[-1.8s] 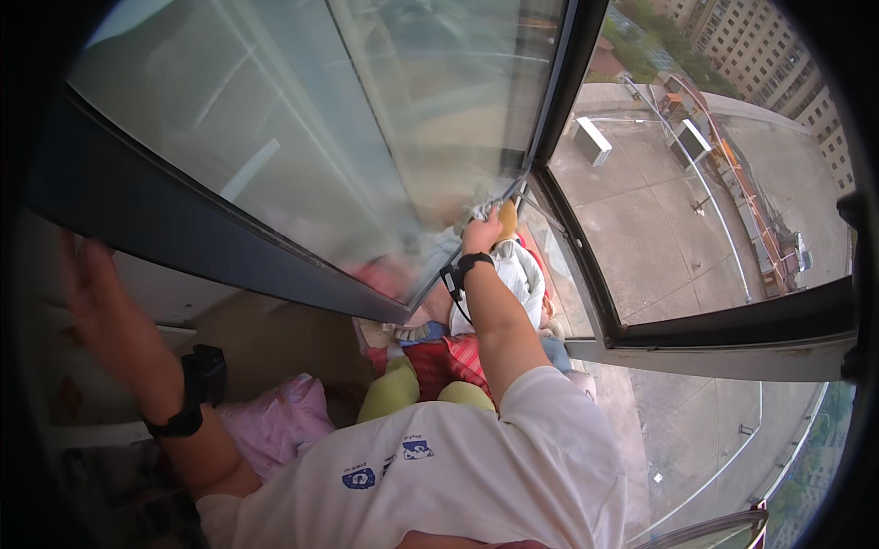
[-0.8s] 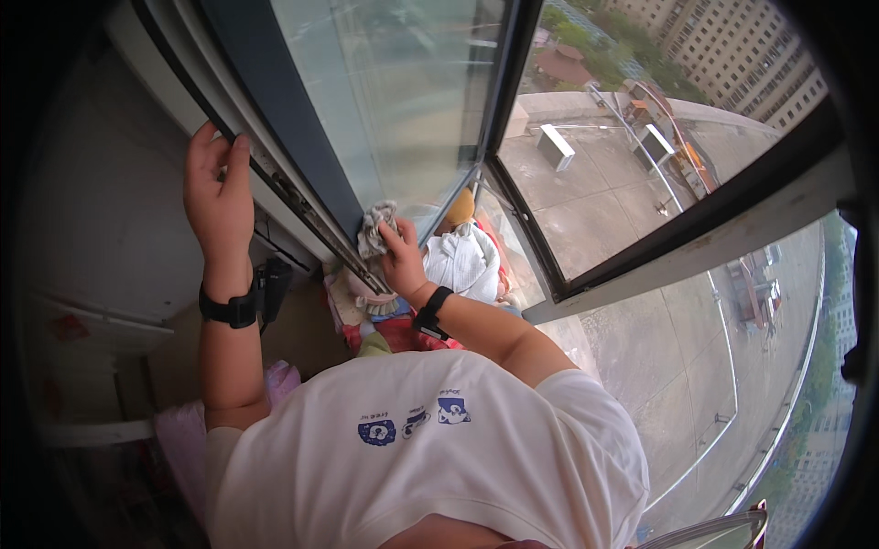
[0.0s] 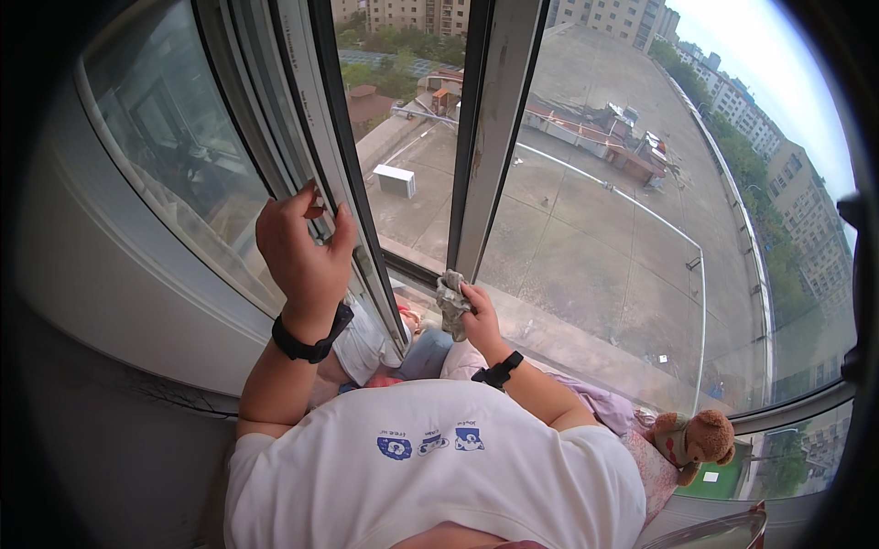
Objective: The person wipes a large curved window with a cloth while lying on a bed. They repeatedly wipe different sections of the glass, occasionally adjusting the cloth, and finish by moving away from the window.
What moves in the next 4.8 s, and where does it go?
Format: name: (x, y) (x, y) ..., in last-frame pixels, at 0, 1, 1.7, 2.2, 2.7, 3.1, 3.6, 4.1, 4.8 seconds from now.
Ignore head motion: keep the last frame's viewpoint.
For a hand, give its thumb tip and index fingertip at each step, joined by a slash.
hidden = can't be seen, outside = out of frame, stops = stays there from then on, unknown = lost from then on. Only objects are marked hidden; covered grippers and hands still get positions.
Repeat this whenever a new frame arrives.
grey cleaning cloth: (452, 302) (499, 310) (508, 302) (502, 295) (517, 286) (498, 287) (482, 297) (491, 287) (464, 232)
hinged window sash with handle: (305, 151) (357, 109) (363, 170) (366, 163) (355, 52) stops
left hand: (344, 207)/(318, 184) (458, 192)/(438, 154) (444, 190)/(443, 166) (453, 193)/(440, 179) (511, 280)/(489, 251) (488, 272)/(498, 261) (470, 243)/(472, 247) (478, 259)/(486, 265) (422, 199)/(436, 200)
right hand: (463, 311)/(457, 283) (511, 325)/(508, 294) (514, 310)/(518, 285) (516, 300)/(510, 275) (543, 286)/(517, 266) (513, 292)/(509, 265) (523, 292)/(499, 285) (526, 276)/(505, 261) (502, 308)/(484, 292)

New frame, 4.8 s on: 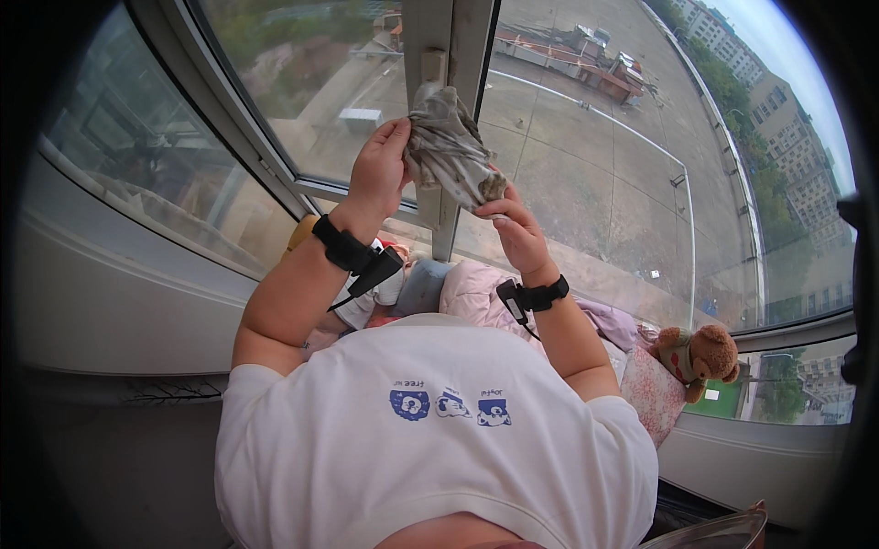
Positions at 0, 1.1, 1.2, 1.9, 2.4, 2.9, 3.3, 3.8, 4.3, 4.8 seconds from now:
grey cleaning cloth: (450, 147) hidden hidden hidden outside (548, 27) (552, 32) (566, 20) hidden hidden
left hand: (400, 119)/(415, 118) (470, 85)/(483, 32) (479, 73)/(497, 21) (479, 40)/outside (482, 42)/outside (491, 43)/outside (489, 44)/(518, 8) (485, 52)/(513, 15) (552, 40)/outside unknown

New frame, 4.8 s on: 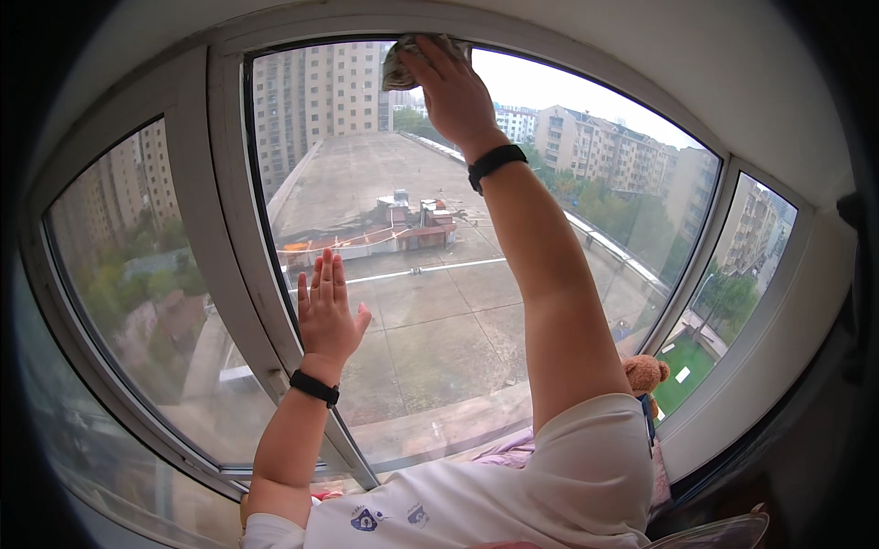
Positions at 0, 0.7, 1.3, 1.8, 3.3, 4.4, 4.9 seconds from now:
grey cleaning cloth: (419, 60) (355, 215) (519, 177) (448, 161) (485, 214) (409, 315) (564, 277)
right hand: (422, 80)/(402, 57) (358, 240)/(336, 218) (503, 196)/(502, 164) (458, 180)/(446, 156) (479, 235)/(475, 210) (408, 334)/(398, 317) (546, 286)/(561, 264)

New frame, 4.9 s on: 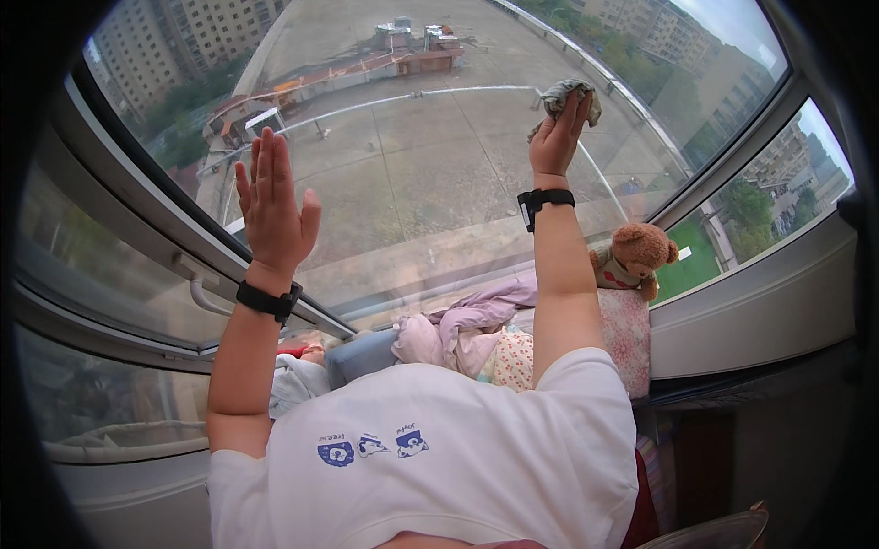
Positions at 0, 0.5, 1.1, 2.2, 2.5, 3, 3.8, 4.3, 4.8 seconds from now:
grey cleaning cloth: (567, 106) (534, 98) (244, 213) (442, 142) (273, 230) (352, 207) (508, 121) (605, 64) (590, 39)
left hand: (303, 191)/(278, 135) (326, 179)/(308, 122) (228, 262)/(198, 222) (235, 246)/(220, 212) (238, 246)/(227, 212) (232, 248)/(224, 213) (386, 144)/(358, 100) (385, 152)/(348, 115) (405, 148)/(366, 105)
right hand: (541, 112)/(565, 87) (508, 113)/(535, 88) (241, 241)/(223, 226) (415, 159)/(434, 130) (276, 250)/(257, 237) (360, 222)/(333, 213) (504, 142)/(489, 120) (591, 82)/(592, 53) (573, 59)/(584, 25)

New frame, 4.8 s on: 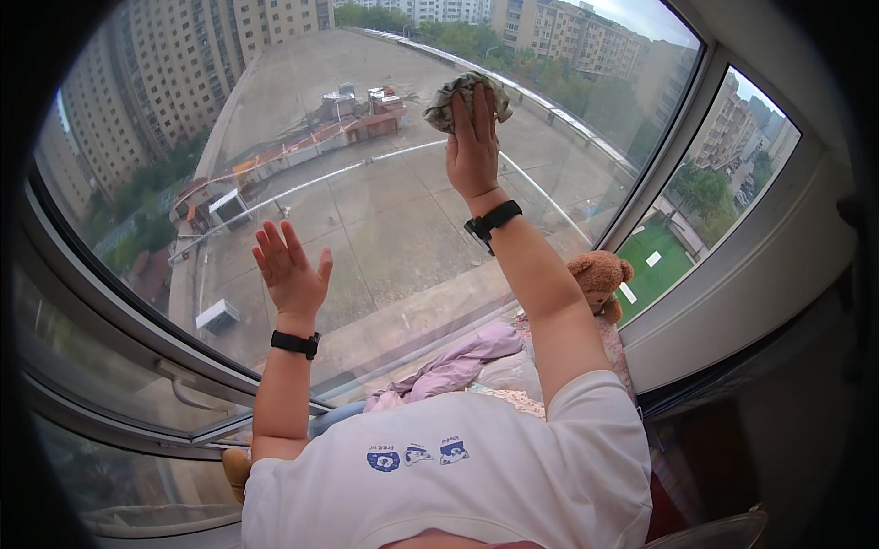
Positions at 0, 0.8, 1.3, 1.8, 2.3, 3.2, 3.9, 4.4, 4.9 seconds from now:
grey cleaning cloth: (467, 103) (433, 113) (438, 76) (612, 53) (572, 38) outside (656, 16) (685, 42) (683, 51)
left hand: (325, 249)/(281, 220) (331, 252)/(297, 218) (380, 222)/(344, 180) (499, 148)/(487, 105) (498, 159)/(484, 115) (492, 178)/(486, 128) (534, 153)/(533, 105) stops
right hand: (457, 127)/(456, 92) (417, 142)/(407, 109) (444, 96)/(423, 78) (600, 68)/(610, 46) (560, 60)/(568, 31) outside (646, 26)/(652, 10) (679, 49)/(687, 38) (678, 58)/(686, 49)

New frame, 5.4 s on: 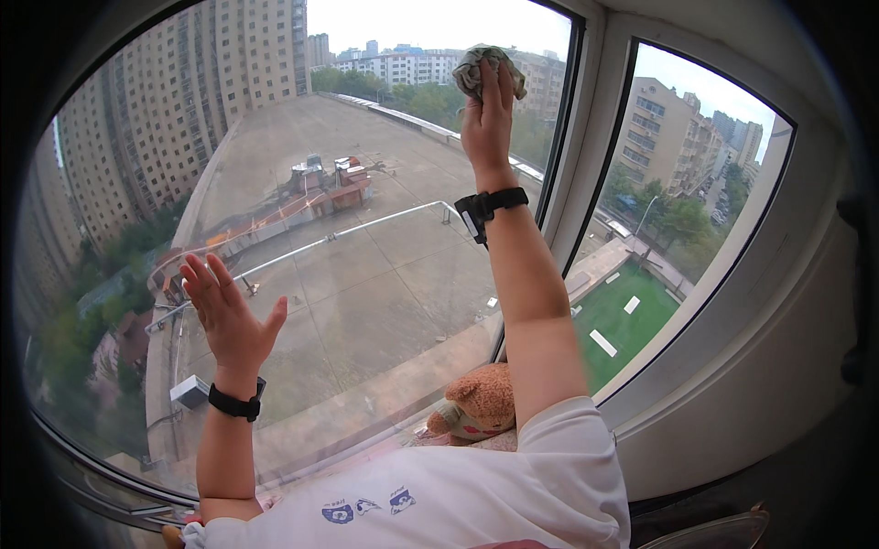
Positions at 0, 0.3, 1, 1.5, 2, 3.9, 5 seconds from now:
grey cleaning cloth: (489, 74) (291, 114) (341, 292) (378, 327) (381, 347) (389, 359) (420, 349)
left hand: (278, 296)/(208, 254) (265, 293)/(212, 245) (281, 327)/(286, 297) (353, 343)/(331, 322) (337, 319)/(336, 319) (386, 359)/(388, 349) (411, 356)/(394, 320)
right hand: (473, 96)/(482, 63) (285, 154)/(267, 119) (358, 278)/(334, 261) (398, 312)/(368, 302) (417, 332)/(389, 319) (401, 343)/(381, 338) (447, 332)/(410, 320)

